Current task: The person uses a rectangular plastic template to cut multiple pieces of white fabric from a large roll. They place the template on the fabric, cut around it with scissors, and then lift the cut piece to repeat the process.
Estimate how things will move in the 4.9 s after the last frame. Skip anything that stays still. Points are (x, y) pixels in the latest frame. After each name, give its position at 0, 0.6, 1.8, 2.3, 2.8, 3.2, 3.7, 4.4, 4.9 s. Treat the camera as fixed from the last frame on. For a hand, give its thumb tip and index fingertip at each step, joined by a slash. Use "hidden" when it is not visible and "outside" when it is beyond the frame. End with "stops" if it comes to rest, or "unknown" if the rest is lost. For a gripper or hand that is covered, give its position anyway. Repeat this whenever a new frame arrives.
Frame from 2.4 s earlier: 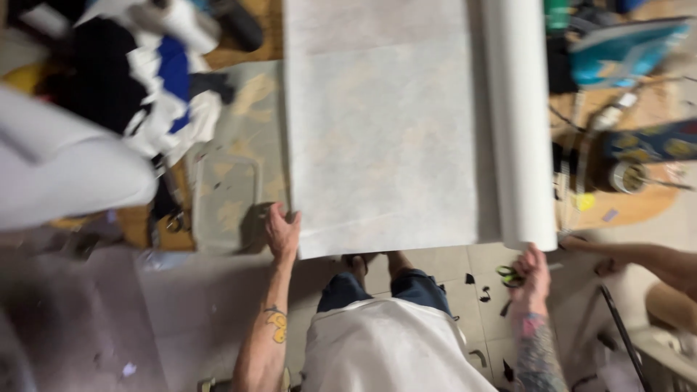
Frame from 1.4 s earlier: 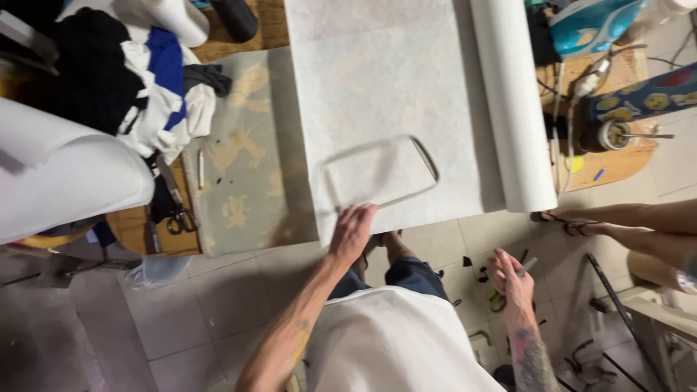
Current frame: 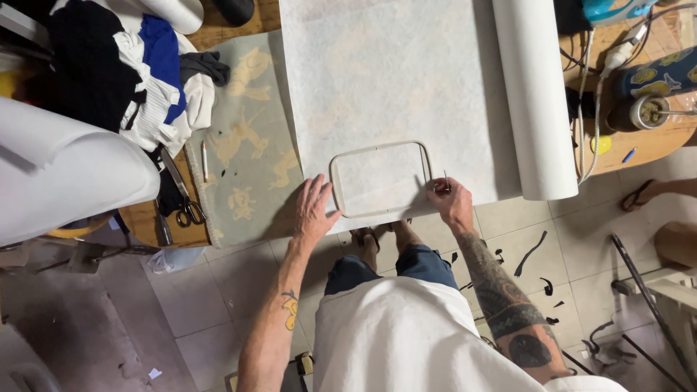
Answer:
green-handled scissors: (444, 185) (447, 188) (446, 188) (457, 198) (470, 261) (469, 251) (559, 273) (475, 255) (470, 244)
left hand: (340, 213)/(330, 186) (328, 216)/(332, 187) (326, 217)/(328, 191) (326, 216)/(329, 192) (387, 231)/(383, 211) (475, 233)/(475, 233) (548, 256)/(547, 261) (449, 211)/(440, 214) (451, 211)/(443, 213)
right hand: (428, 195)/(434, 185) (430, 196)/(433, 184) (427, 198)/(430, 188) (435, 202)/(436, 196) (456, 274)/(463, 254) (503, 260)/(486, 256) (556, 284)/(551, 286) (469, 266)/(473, 275) (464, 253)/(470, 261)

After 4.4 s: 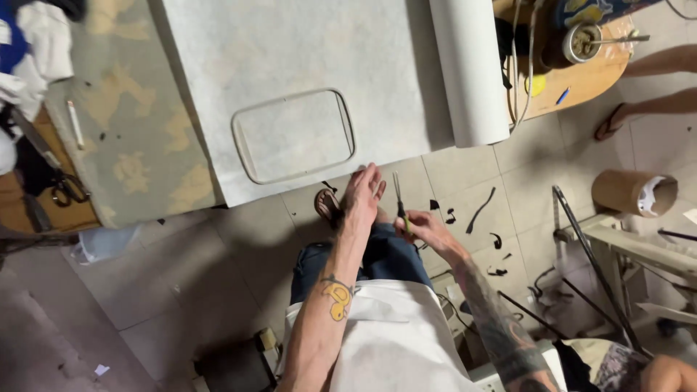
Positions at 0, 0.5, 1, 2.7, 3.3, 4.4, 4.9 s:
green-handled scissors: (401, 208) (396, 196) (393, 184) hidden (398, 200) (398, 175) (399, 174)
right hand: (394, 220)/(400, 229) (389, 207)/(397, 215) (386, 201)/(392, 207) unknown

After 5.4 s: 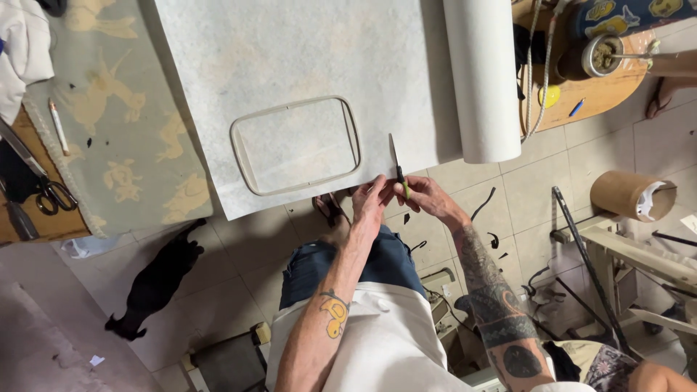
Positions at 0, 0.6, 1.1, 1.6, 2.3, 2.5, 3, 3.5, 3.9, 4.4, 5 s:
green-handled scissors: (400, 172) (390, 112) (384, 79) (377, 36) outside outside outside outside outside outside outside
left hand: (386, 175)/(384, 178) (391, 177)/(385, 182) (258, 50)/(222, 19) (236, 29)/outside (236, 19)/outside (236, 18)/outside (234, 16)/outside (235, 27)/outside (239, 36)/(197, 5) (239, 38)/(197, 9) (229, 15)/outside
right hand: (395, 186)/(403, 197) (384, 129)/(394, 144) (379, 95)/(387, 110) (372, 53)/(382, 69) outside outside outside outside outside outside outside

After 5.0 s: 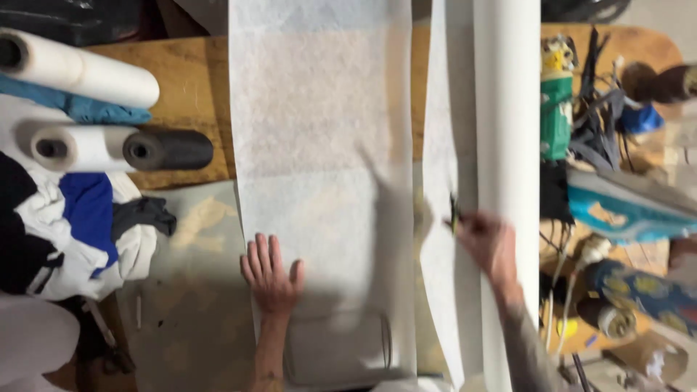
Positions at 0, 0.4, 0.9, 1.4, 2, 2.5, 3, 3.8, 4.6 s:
rectangular plastic hoop template: (338, 347) (338, 347) (338, 337) (370, 294) (320, 332) (320, 332) (320, 332) (320, 332) (375, 298)
green-handled scissors: (453, 209) (452, 315) (459, 302) stops
cut piece of white fabric: (325, 185) (325, 185) (351, 163) (199, 342) outside outside outside (16, 250) (16, 250)
left hand: (300, 261)/(271, 238) (276, 295)/(250, 277) (289, 350)/(280, 339) outside outside outside unknown
right hand: (447, 224)/(452, 216) (441, 338)/(457, 335) (368, 312)/(368, 302) (396, 326)/(415, 311) outside outside outside outside (348, 331)/(355, 322)

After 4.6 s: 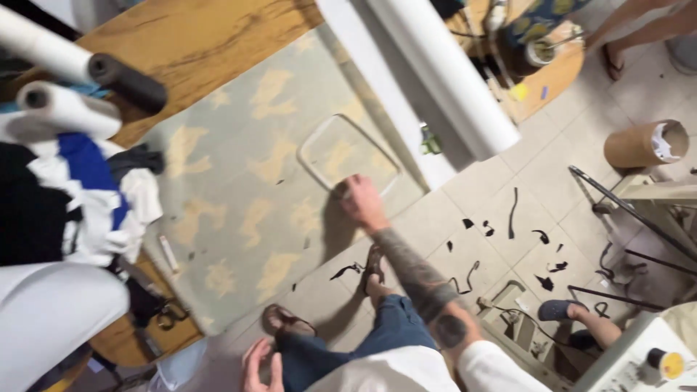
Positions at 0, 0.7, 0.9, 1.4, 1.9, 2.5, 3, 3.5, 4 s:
rectangular plastic hoop template: (348, 159) (265, 240) (222, 263) (206, 276) stops
green-handled scissors: (428, 136) (428, 136) (430, 135) (441, 164) (494, 193) (522, 167) (514, 175) (510, 179) (512, 181)
large roll of white fabric: (449, 74) (449, 74) (449, 74) (449, 74) (423, 30) outside (466, 32) (456, 52) (456, 51)
left hand: (273, 354)/(265, 343) (262, 268)/(252, 250) (226, 294)/(216, 278) (373, 184)/(360, 183) (396, 146)/(395, 152) (343, 151)/(336, 161) (251, 226)/(243, 235) (257, 232)/(254, 240) (266, 231)/(264, 237)
right hand: (344, 199)/(345, 190) (384, 188)/(377, 177) (429, 131)/(436, 120) (435, 151)/(440, 160) (492, 154)/(499, 155) (546, 119)/(529, 127) (522, 135)/(521, 145) (510, 145)/(511, 152) (506, 149)/(509, 152)

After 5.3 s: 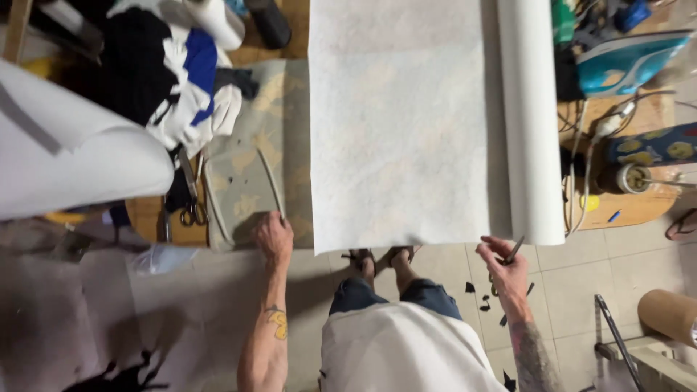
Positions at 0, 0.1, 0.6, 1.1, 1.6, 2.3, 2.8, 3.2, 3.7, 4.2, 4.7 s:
rectangular plastic hoop template: (242, 195) (242, 192) (394, 185) (379, 206) (370, 205) (369, 203) stops
green-handled scissors: (507, 261) (511, 259) (490, 230) (441, 207) (429, 201) (430, 199) (431, 195) (429, 194) (428, 193) (427, 193) (434, 260)
left hand: (285, 218)/(279, 214) (282, 217)/(275, 215) (365, 248)/(364, 245) (317, 228)/(315, 202) (327, 234)/(321, 209) (329, 233)/(322, 207) (329, 232)/(321, 207) (328, 231)/(320, 206) (326, 231)/(319, 205) (326, 231)/(319, 205) (422, 258)/(416, 246)
right hand: (477, 244)/(484, 235) (478, 248)/(485, 239) (486, 211)/(472, 198) (419, 209)/(430, 196) (413, 206)/(417, 192) (413, 203)/(418, 196) (413, 202)/(421, 198) (412, 202)/(420, 198) (412, 200)/(419, 196) (412, 201)/(420, 196) (426, 266)/(432, 248)

